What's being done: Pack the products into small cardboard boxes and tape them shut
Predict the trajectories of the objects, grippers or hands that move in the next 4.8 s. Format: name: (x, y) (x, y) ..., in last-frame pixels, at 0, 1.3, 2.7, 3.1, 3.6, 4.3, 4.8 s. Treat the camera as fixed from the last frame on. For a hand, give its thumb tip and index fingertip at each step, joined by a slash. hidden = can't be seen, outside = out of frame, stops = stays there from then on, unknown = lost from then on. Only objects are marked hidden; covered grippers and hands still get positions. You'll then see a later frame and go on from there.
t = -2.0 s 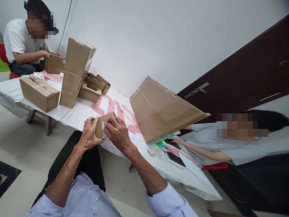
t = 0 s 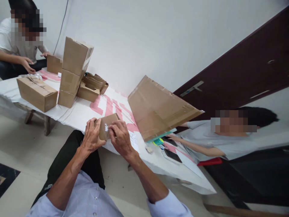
small cardboard box: (107, 125) (111, 127) stops
small white sticker: (107, 128) (110, 130) (112, 130) stops
left hand: (102, 139)/(102, 119) (105, 138)/(106, 120) (105, 138)/(107, 121) stops
right hand: (110, 129)/(106, 130) (113, 130)/(109, 131) (113, 129)/(111, 132) (114, 128)/(114, 131) stops

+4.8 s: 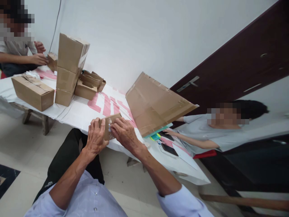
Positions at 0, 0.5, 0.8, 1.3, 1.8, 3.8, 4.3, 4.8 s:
small cardboard box: (109, 125) (109, 126) (109, 126) (109, 125) (111, 125) (96, 115) (94, 116) (93, 117)
small white sticker: (110, 127) (110, 128) (110, 127) (110, 127) (119, 125) (136, 132) (136, 132) (135, 135)
left hand: (103, 138)/(106, 119) (103, 138)/(105, 119) (103, 138)/(106, 119) (104, 138)/(106, 119) (102, 136)/(103, 116) (91, 128)/(85, 108) (89, 128)/(83, 108) unknown
right hand: (111, 126)/(111, 130) (111, 126)/(112, 130) (111, 125)/(111, 129) (111, 126)/(112, 129) (123, 123)/(122, 126) (137, 136)/(134, 135) (137, 135)/(134, 135) (136, 136)/(133, 138)

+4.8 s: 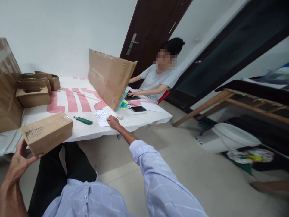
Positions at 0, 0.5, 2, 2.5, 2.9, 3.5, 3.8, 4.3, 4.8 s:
small cardboard box: (48, 134) (48, 137) (49, 146) (50, 146) (50, 147) (49, 148) (50, 147) (53, 144) (51, 144)
green utility knife: (84, 121) (84, 121) (83, 124) (77, 117) (60, 134) (56, 136) (60, 134) (80, 123) (87, 124)
right hand: (108, 121)/(107, 123) (109, 121)/(106, 121) (84, 128)/(84, 126) (77, 119)/(77, 122) (56, 137)/(55, 137) (52, 139)/(52, 138) (57, 136)/(60, 134) (79, 124)/(79, 124) (86, 126)/(85, 125)

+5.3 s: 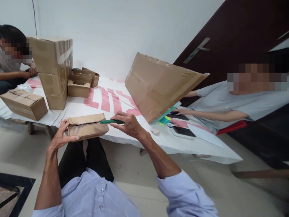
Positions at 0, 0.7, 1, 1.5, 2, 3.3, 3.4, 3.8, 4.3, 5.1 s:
green utility knife: (112, 122) (121, 118) (115, 121) (120, 117) (116, 119) hidden hidden (116, 126) stops
left hand: (79, 137)/(76, 123) (78, 137)/(75, 123) (79, 137)/(76, 123) (79, 138)/(76, 124) (80, 138)/(78, 123) (82, 138)/(74, 115) (82, 138)/(74, 115) (76, 138)/(76, 117) (83, 143)/(76, 115) (84, 142)/(77, 116)
right hand: (111, 123)/(110, 121) (121, 117)/(120, 118) (114, 122)/(113, 121) (120, 118)/(120, 117) (116, 120)/(117, 120) (102, 122)/(98, 119) (97, 126)/(95, 123) (101, 138)/(101, 141) (97, 144)/(97, 145) (97, 135)/(95, 128)

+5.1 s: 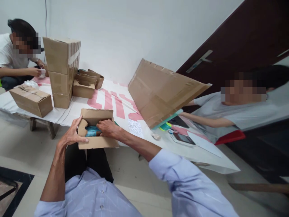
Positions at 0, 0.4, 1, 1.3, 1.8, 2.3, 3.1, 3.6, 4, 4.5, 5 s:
small cardboard box: (97, 130) (96, 131) (98, 121) (100, 122) (105, 121) (105, 121) (105, 121) (97, 118) (99, 129) (101, 130) (101, 107)
blue and white printed packet: (93, 131) (91, 131) (107, 106) (106, 114) (113, 96) (108, 103) (125, 71) (99, 74) (98, 87) (102, 82) (102, 82)
left hand: (88, 140)/(83, 115) (88, 143)/(83, 116) (91, 121)/(83, 101) (100, 119)/(98, 108) (100, 97)/(93, 97) (97, 100)/(91, 102) (99, 79)/(90, 72) (81, 82)/(76, 77) (84, 95)/(80, 93) (87, 104)/(86, 100) unknown
right hand: (100, 134)/(99, 128) (96, 130)/(97, 131) (113, 106)/(117, 108) (110, 110)/(111, 113) (117, 99)/(112, 96) (110, 99)/(108, 103) (122, 83)/(120, 78) (108, 110)/(107, 111) (111, 114)/(111, 118) (113, 114)/(110, 116) (111, 101)/(110, 103)

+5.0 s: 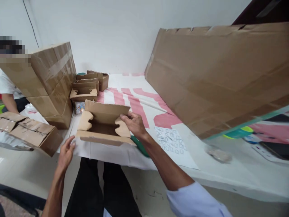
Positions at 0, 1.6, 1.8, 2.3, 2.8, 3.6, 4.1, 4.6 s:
small cardboard box: (105, 125) (85, 97) (84, 101) stops
green utility knife: (140, 146) (140, 146) (140, 146) (134, 137) outside outside outside outside
right hand: (119, 115)/(117, 116) (124, 147)/(121, 147) (124, 147)/(121, 148) (136, 139)/(137, 139) outside outside outside outside

